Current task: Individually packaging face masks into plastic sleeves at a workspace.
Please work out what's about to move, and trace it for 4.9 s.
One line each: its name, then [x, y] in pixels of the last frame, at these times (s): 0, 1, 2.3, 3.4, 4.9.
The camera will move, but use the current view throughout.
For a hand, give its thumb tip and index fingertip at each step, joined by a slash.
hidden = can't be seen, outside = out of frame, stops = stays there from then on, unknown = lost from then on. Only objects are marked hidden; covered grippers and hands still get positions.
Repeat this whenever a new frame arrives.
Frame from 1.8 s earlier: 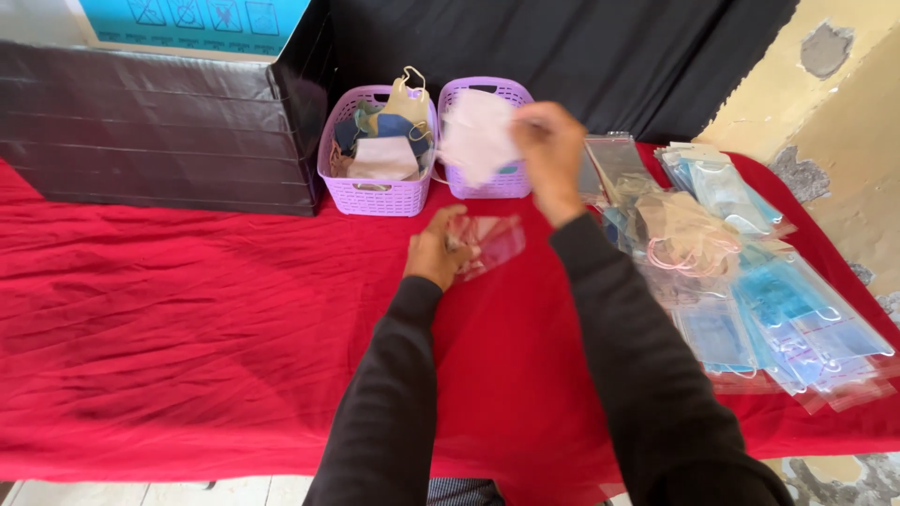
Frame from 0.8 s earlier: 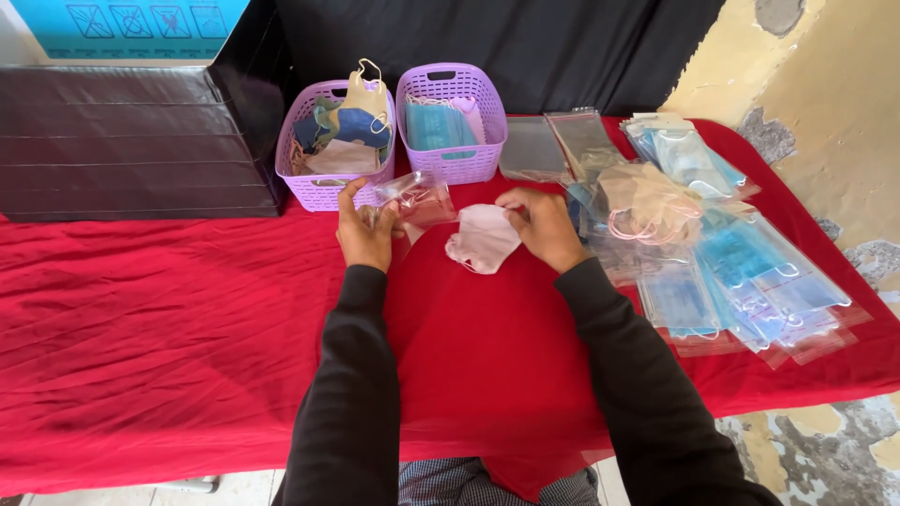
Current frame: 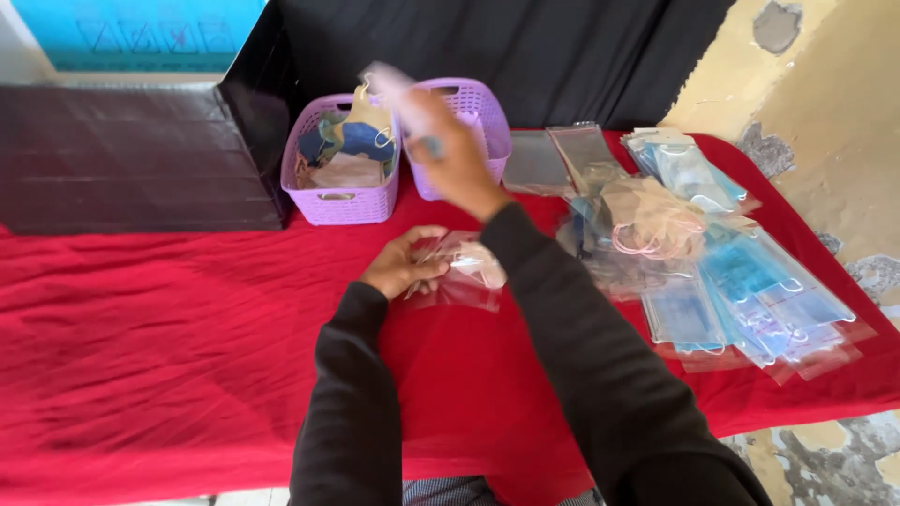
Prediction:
clear plastic sleeve: [456, 271] [440, 230] [462, 234] [437, 250] [387, 246]
pale pink face mask: [481, 263] [481, 263] [481, 263] [481, 263] [518, 261]
pale pink face mask: [395, 91] [352, 174] stops
left hand: [447, 269]/[445, 234] [425, 232]/[388, 188] [438, 236]/[432, 228] [393, 214]/[395, 188] [365, 203]/[348, 185]
right hand: [410, 135]/[404, 94] [468, 231]/[467, 223] [482, 220]/[466, 214] [423, 293]/[408, 248] [511, 228]/[486, 222]

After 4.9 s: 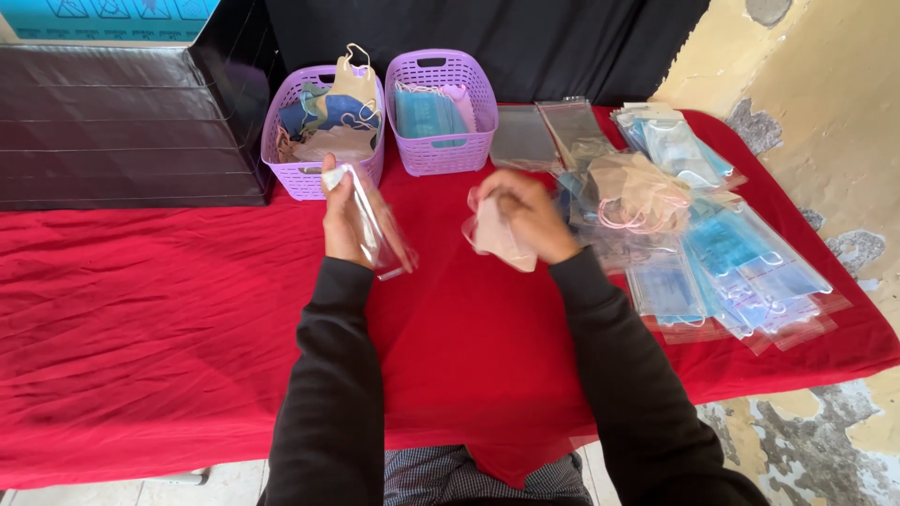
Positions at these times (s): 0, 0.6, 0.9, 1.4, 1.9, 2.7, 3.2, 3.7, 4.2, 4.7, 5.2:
clear plastic sleeve: [371, 221] [400, 204] [432, 208] [404, 208] [403, 204] [410, 218] [424, 218] [434, 214] [431, 221] [419, 205] [415, 198]
pale pink face mask: [502, 233] [438, 275] [482, 245] [505, 241] [492, 245] [461, 192] [434, 198] [455, 220] [462, 213] [473, 197] [444, 216]
left hand: [347, 176]/[331, 158] [401, 190]/[382, 159] [436, 210]/[431, 211] [396, 199]/[388, 190] [384, 185]/[382, 193] [398, 196]/[402, 194] [445, 207]/[434, 197] [450, 227]/[439, 209] [460, 234]/[426, 177] [418, 211]/[410, 187] [397, 197]/[402, 186]
right hand: [496, 201]/[471, 195] [401, 245]/[418, 222] [457, 195]/[452, 201] [508, 205]/[495, 201] [511, 233]/[499, 222] [477, 211]/[478, 177] [458, 216]/[459, 197] [463, 216]/[472, 170] [470, 205]/[476, 210] [476, 198]/[482, 192] [456, 213]/[444, 213]

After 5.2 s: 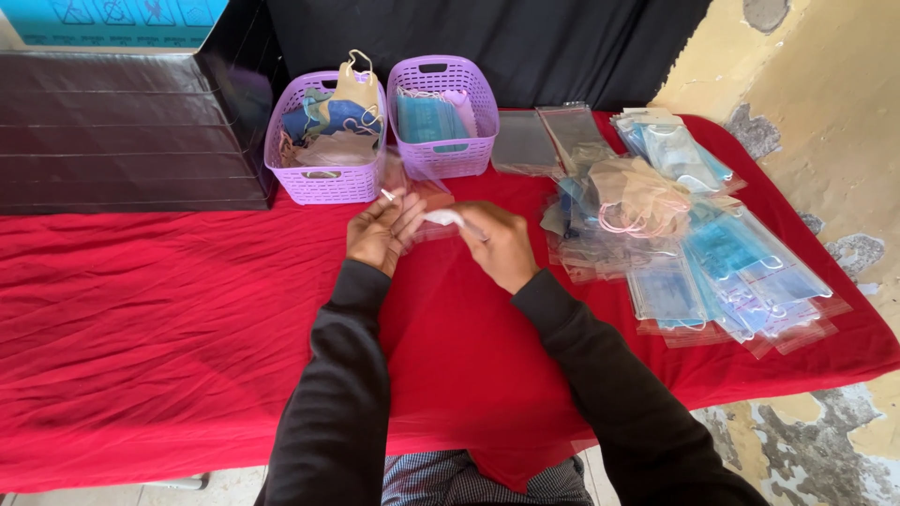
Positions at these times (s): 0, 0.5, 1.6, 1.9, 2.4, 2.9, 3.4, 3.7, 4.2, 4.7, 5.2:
clear plastic sleeve: [418, 201] [409, 198] [414, 199] [416, 201] [421, 206] [431, 202] [441, 205] [413, 208] [402, 208] [409, 211] [410, 213]
pale pink face mask: [447, 219] [448, 235] [434, 231] [428, 224] [418, 209] [435, 198] [441, 201] [415, 209] [402, 209] [408, 211] [410, 213]
left hand: [399, 201]/[404, 189] [389, 195]/[388, 198] [399, 198]/[402, 203] [399, 191]/[437, 184] [360, 185]/[412, 170] [359, 183]/[417, 163] [395, 186]/[415, 157] [324, 198]/[378, 168] [321, 200]/[370, 163] [350, 192]/[369, 157] [360, 189]/[375, 164]
right hand: [458, 216]/[446, 216] [449, 228]/[445, 233] [434, 224]/[444, 235] [431, 217]/[435, 226] [426, 226]/[415, 213] [428, 236]/[425, 187] [435, 218]/[425, 195] [415, 245]/[398, 226] [409, 262]/[387, 213] [416, 261]/[393, 225] [416, 257]/[387, 218]

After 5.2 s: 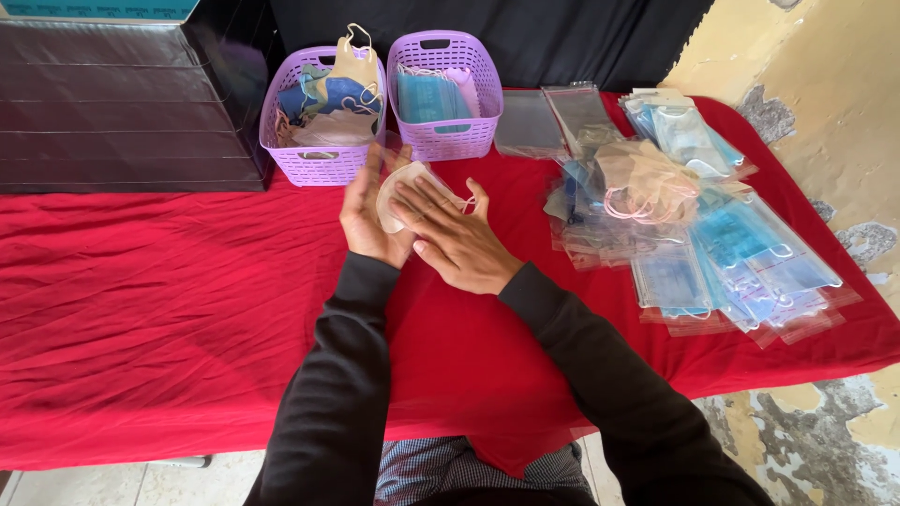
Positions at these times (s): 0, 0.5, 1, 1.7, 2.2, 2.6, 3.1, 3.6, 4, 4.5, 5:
clear plastic sleeve: [412, 197] [403, 193] [411, 187] [411, 188] [394, 192] [385, 200] [413, 169] [406, 156] [424, 152] [436, 152] [453, 147]
pale pink face mask: [412, 197] [402, 193] [412, 182] [408, 181] [394, 187] [383, 194] [410, 180] [409, 171] [413, 161] [433, 157] [449, 145]
left hand: [361, 171]/[376, 145] [344, 172]/[364, 141] [362, 166]/[391, 139] [336, 169]/[386, 135] [340, 178]/[381, 144] [342, 176]/[397, 145] [376, 167]/[370, 150] [379, 162]/[381, 152] [369, 160]/[385, 152] [402, 164]/[415, 160] [423, 174]/[434, 179]
right hand: [418, 242]/[389, 201] [411, 262]/[383, 232] [407, 252]/[385, 203] [409, 255]/[381, 210] [397, 275]/[379, 206] [393, 276]/[368, 219] [425, 237]/[423, 174] [454, 199]/[440, 177] [441, 212]/[431, 164] [459, 198]/[440, 153] [473, 195]/[453, 145]

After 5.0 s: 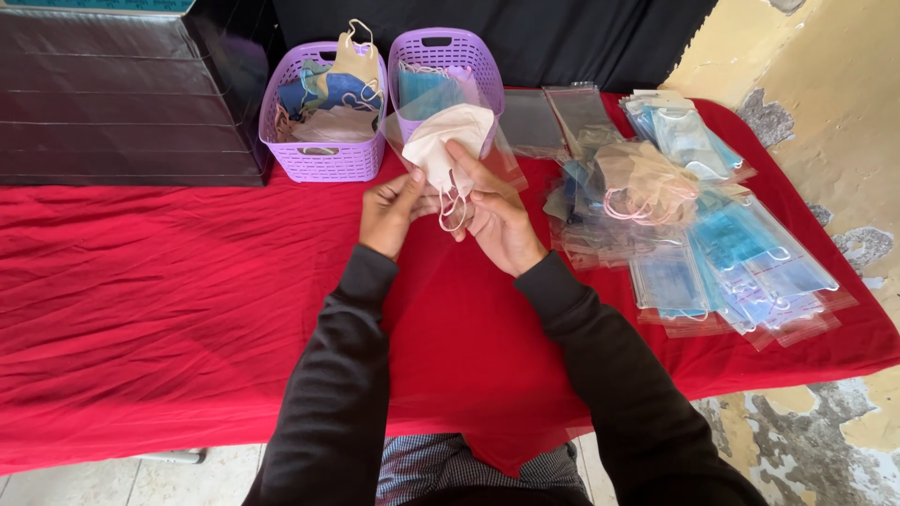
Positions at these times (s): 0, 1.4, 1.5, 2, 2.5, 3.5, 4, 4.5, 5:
clear plastic sleeve: [451, 146] [448, 172] [447, 170] [446, 189] [439, 232] [435, 201] [438, 204] [433, 179] [429, 173]
pale pink face mask: [447, 145] [440, 172] [444, 173] [442, 190] [432, 236] [426, 203] [431, 204] [426, 178] [426, 175]
left hand: [422, 173]/[432, 179] [444, 197]/[437, 184] [438, 186]/[432, 177] [420, 178]/[412, 162] [431, 193]/[408, 150] [430, 199]/[413, 161] [417, 177]/[415, 180] [418, 188]/[390, 141] [409, 176]/[369, 128]
right hand: [471, 195]/[451, 145] [456, 188]/[447, 175] [465, 180]/[455, 174] [463, 192]/[451, 184] [437, 234]/[431, 237] [447, 221]/[425, 199] [451, 213]/[433, 192] [455, 206]/[439, 171] [456, 206]/[438, 172]

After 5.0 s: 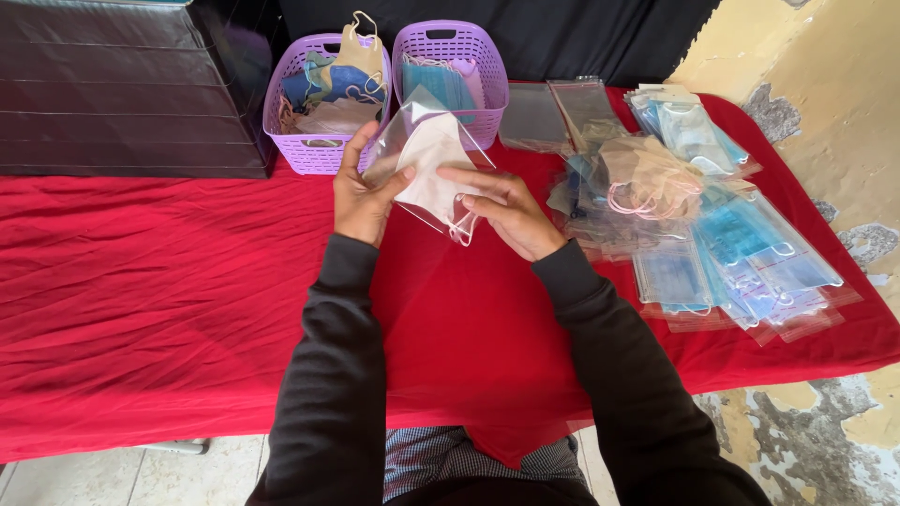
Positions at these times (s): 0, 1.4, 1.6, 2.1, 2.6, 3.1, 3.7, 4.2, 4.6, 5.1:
clear plastic sleeve: [433, 166] [471, 144] [461, 149] [459, 150] [439, 230] [430, 254] [429, 223] [424, 216] [427, 205] [430, 202]
pale pink face mask: [430, 167] [464, 136] [455, 138] [451, 141] [418, 232] [411, 255] [408, 219] [405, 211] [408, 204] [411, 200]
left hand: [413, 169]/[373, 120] [459, 193]/[473, 179] [425, 167]/[450, 176] [438, 176]/[455, 191] [425, 184]/[421, 161] [445, 221]/[447, 210] [425, 159]/[424, 128] [409, 203]/[407, 152] [401, 184]/[414, 181] [392, 174]/[404, 171]
right hand: [460, 199]/[442, 165] [451, 218]/[463, 129] [453, 221]/[457, 135] [460, 212]/[464, 138] [439, 263]/[425, 238] [436, 273]/[416, 263] [441, 271]/[404, 219] [449, 272]/[415, 214] [446, 266]/[409, 200] [454, 244]/[419, 202]

